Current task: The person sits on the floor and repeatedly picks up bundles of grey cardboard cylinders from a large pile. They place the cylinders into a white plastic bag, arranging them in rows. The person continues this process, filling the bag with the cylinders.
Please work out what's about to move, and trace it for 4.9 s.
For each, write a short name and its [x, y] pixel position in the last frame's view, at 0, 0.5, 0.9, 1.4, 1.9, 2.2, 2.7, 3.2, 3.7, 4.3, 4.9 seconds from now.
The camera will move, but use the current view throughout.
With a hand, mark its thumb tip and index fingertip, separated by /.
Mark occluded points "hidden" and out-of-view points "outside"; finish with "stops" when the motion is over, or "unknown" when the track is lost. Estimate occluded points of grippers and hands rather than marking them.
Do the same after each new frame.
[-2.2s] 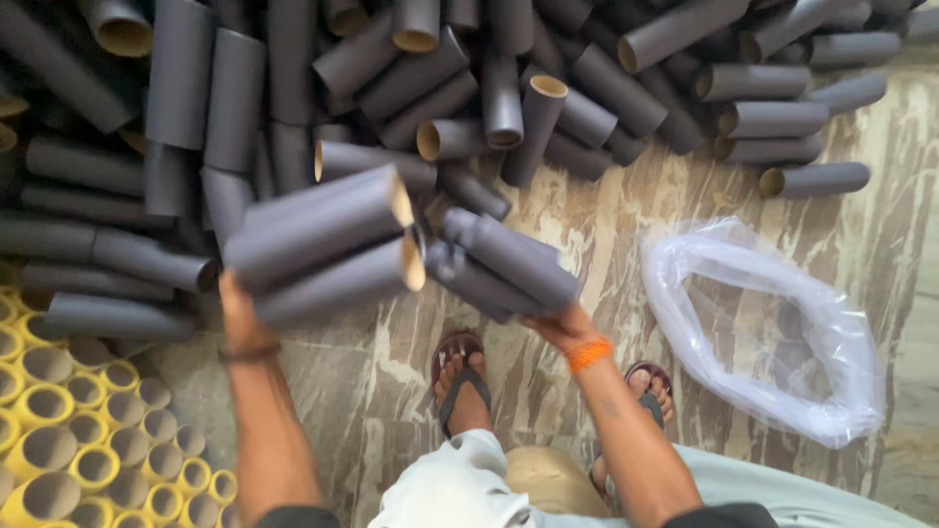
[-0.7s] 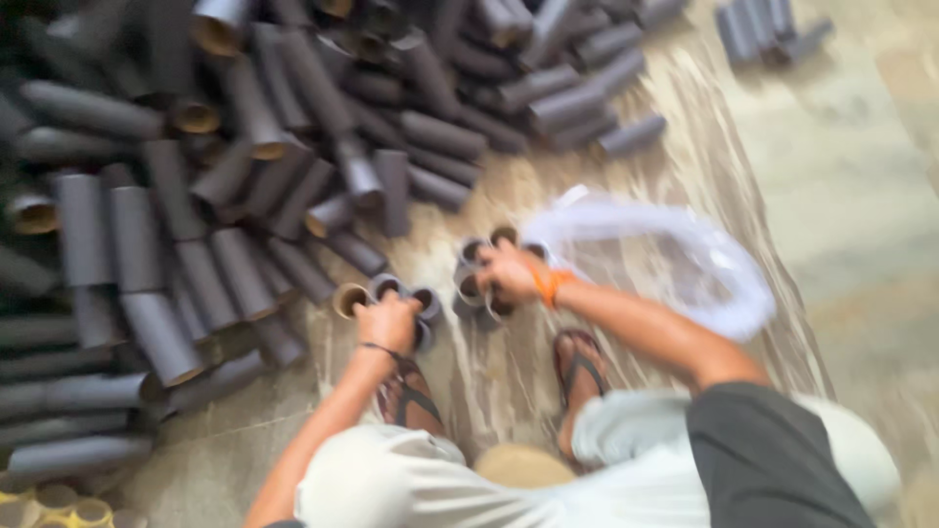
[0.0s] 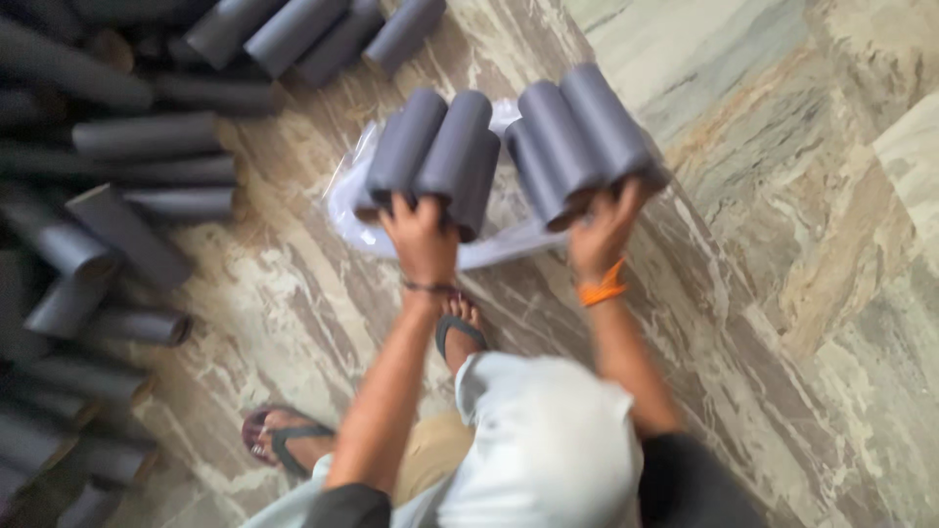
white plastic bag: [455, 198] [455, 198] [489, 213] [495, 179] [475, 217] [469, 182] [473, 198] [475, 200] [484, 227] [501, 163] [501, 163]
bundle of grey cardboard cylinders: [434, 158] [432, 185] [432, 185] [432, 185] [432, 185] [432, 185] [432, 185] [432, 185] [432, 185] hidden hidden
bundle of grey cardboard cylinders: [578, 144] [536, 180] [536, 180] [536, 180] [536, 180] [536, 180] [525, 206] [531, 213] [528, 225] hidden hidden
left hand: [450, 223]/[449, 198] [428, 234]/[423, 215] [398, 132]/[381, 162] [385, 136]/[367, 124] [344, 227]/[317, 191] [312, 189]/[299, 154] [353, 205]/[330, 173] [357, 200]/[335, 166] [362, 274]/[331, 227] [178, 425]/[142, 416] [98, 493]/[87, 487]
right hand: [573, 208]/[587, 184] [591, 219]/[599, 202] [595, 140]/[591, 150] [599, 153]/[630, 140] [605, 219]/[611, 202] [630, 183]/[646, 167] [527, 218]/[544, 172] [483, 234]/[509, 179] [509, 237]/[526, 203] [257, 278]/[200, 260] [167, 221]/[118, 204]

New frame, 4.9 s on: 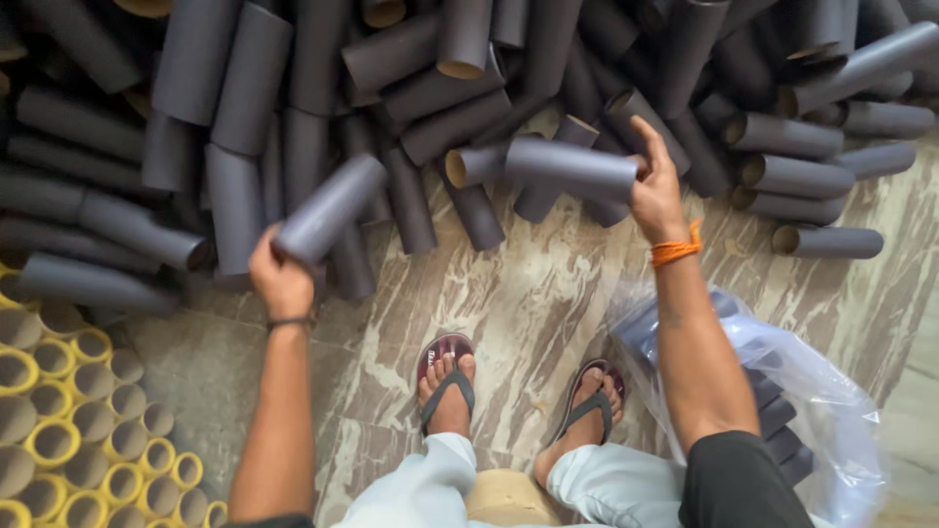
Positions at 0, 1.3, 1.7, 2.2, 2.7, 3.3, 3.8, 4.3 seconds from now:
bundle of grey cardboard cylinders: [330, 210] [353, 203] [359, 245] [374, 226] [282, 292] [467, 279] [853, 517] [862, 442]
bundle of grey cardboard cylinders: [572, 170] [459, 172] [554, 261] [662, 189] [619, 195] [603, 285] [869, 496] [829, 475]
left hand: [300, 243]/[297, 226] [359, 248]/[366, 234] [362, 266]/[370, 248] [358, 268]/[359, 255] [263, 337]/[267, 323] [458, 308]/[475, 288] [738, 446]/[773, 425] [776, 469]/[794, 467]
right hand: [617, 170]/[622, 120] [492, 218]/[478, 203] [586, 297]/[570, 281] [653, 258]/[668, 238] [609, 246]/[626, 218] [598, 323]/[577, 302] outside [772, 482]/[804, 490]

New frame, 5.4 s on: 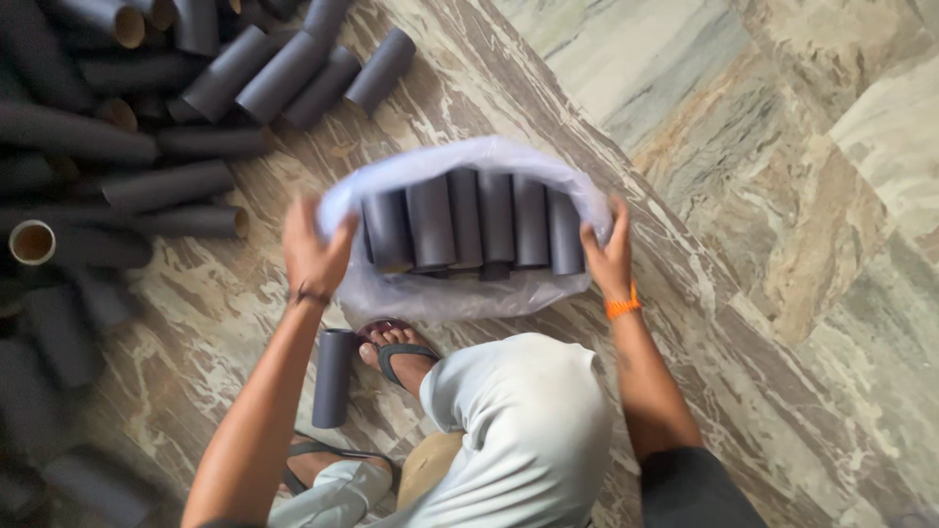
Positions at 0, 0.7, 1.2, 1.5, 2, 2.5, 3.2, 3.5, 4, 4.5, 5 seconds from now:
white plastic bag: [462, 230] [467, 232] [474, 228] [472, 212] [463, 204] [458, 186] stops
bundle of grey cardboard cylinders: [423, 223] [423, 223] [405, 237] [410, 223] hidden hidden hidden hidden hidden hidden hidden
bundle of grey cardboard cylinders: hidden hidden hidden hidden hidden hidden [147, 481] [86, 478] [103, 397] [104, 436] [77, 310]
left hand: [352, 219]/[324, 210] [385, 282]/[357, 235] [339, 261]/[333, 242] [333, 220]/[316, 191] [299, 198]/[284, 164] [103, 527]/outside outside outside outside outside outside
right hand: [582, 225]/[616, 196] [533, 242]/[543, 192] [437, 269]/[407, 243] [356, 264]/[339, 243] [342, 243]/[334, 210] [320, 375]/[291, 385] [204, 478]/[173, 494] [144, 463]/[113, 483] [87, 365]/[88, 336] [106, 402]/[94, 392] [101, 311]/[72, 302]

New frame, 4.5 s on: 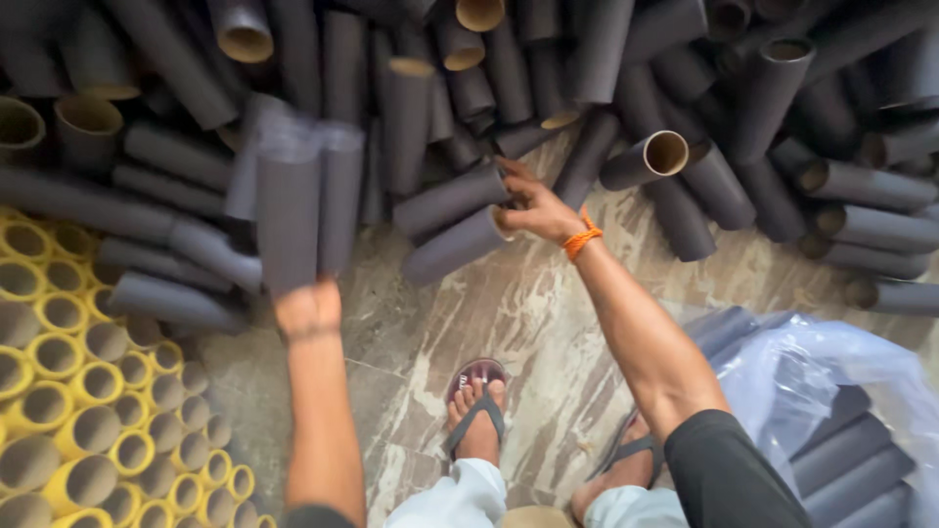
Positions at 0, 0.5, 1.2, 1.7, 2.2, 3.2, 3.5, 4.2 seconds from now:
bundle of grey cardboard cylinders: [301, 198] [312, 221] [336, 135] [445, 252] [503, 288] [566, 334] [510, 347] outside
bundle of grey cardboard cylinders: [455, 223] [638, 191] [594, 160] [622, 124] [624, 225] [647, 245] [667, 322] outside
left hand: [276, 229]/[267, 215] [312, 268]/[307, 257] [338, 193]/[320, 176] [417, 296]/[419, 276] [519, 298]/[530, 295] [575, 346]/[595, 339] [518, 355]/[536, 347] outside
right hand: [495, 214]/[489, 189] [652, 218]/[647, 183] [566, 202]/[613, 195] [635, 168]/[662, 159] [628, 271]/[621, 253] [649, 291]/[666, 269] [666, 358]/[650, 339] outside

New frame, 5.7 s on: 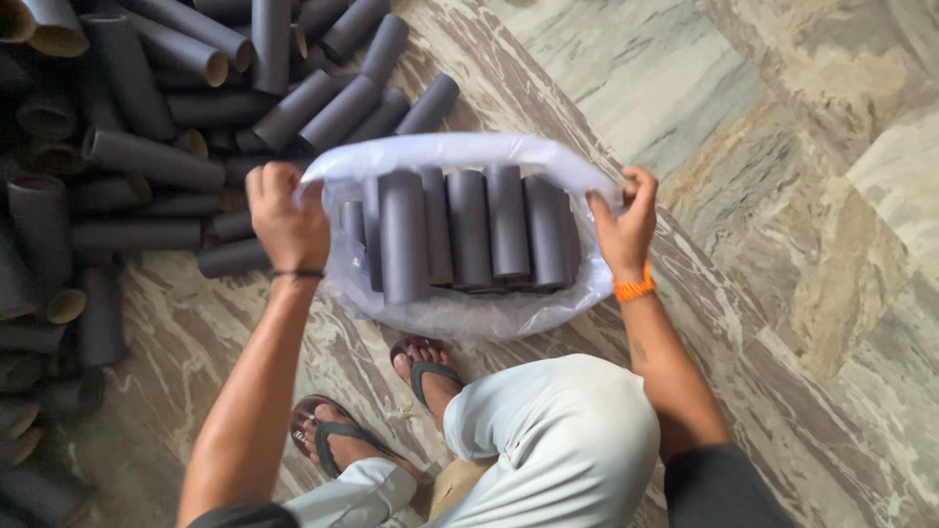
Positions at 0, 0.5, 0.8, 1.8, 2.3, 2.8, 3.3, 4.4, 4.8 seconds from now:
white plastic bag: [462, 235] [476, 245] [487, 234] [422, 269] [434, 258] [439, 268] [432, 269] [493, 196] [493, 196]
bundle of grey cardboard cylinders: [514, 227] [514, 227] [514, 227] [505, 241] [505, 235] [492, 238] [481, 256] hidden hidden
left hand: [322, 192]/[300, 191] [294, 280]/[295, 262] [293, 253]/[296, 236] [541, 290]/[552, 265] [511, 269]/[504, 242] [548, 274]/[553, 255] [323, 333]/[299, 304] [160, 300]/[131, 290] [109, 475]/[53, 479]
right hand: [589, 199]/[617, 180] [663, 245]/[661, 237] [686, 226]/[686, 211] [591, 242]/[587, 220] [612, 226]/[603, 197] [594, 236]/[585, 206] [525, 232]/[528, 198] [478, 180]/[477, 136] [169, 251]/[150, 223]

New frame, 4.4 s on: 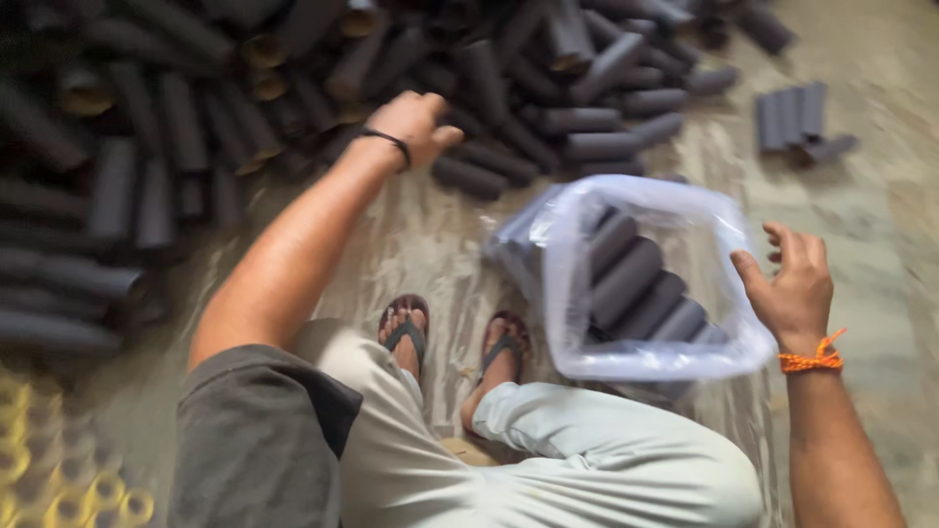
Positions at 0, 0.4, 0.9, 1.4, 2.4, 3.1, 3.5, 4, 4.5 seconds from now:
bundle of grey cardboard cylinders: hidden hidden hidden hidden [272, 357] [294, 286] [311, 328] [353, 332] [263, 277]
bundle of grey cardboard cylinders: hidden hidden hidden hidden [431, 178] [458, 245] [441, 223] [384, 147] [346, 127]
pair of grey cardboard cylinders: hidden [318, 0] [305, 5] [317, 109] hidden hidden hidden hidden hidden
left hand: [457, 138]/[437, 115] [269, 212]/[237, 181] [319, 149]/[256, 94] [317, 211]/[289, 175] [256, 382]/[253, 375] [296, 319]/[300, 306] [294, 339]/[306, 325] [304, 348]/[321, 336] [266, 306]/[268, 297]
right hand: [735, 255]/[767, 226] [477, 114]/[479, 87] outside [357, 145]/[351, 109] [432, 235]/[426, 205] [467, 268]/[437, 268] [453, 251]/[435, 245] [418, 166]/[402, 163] [370, 161]/[380, 144]

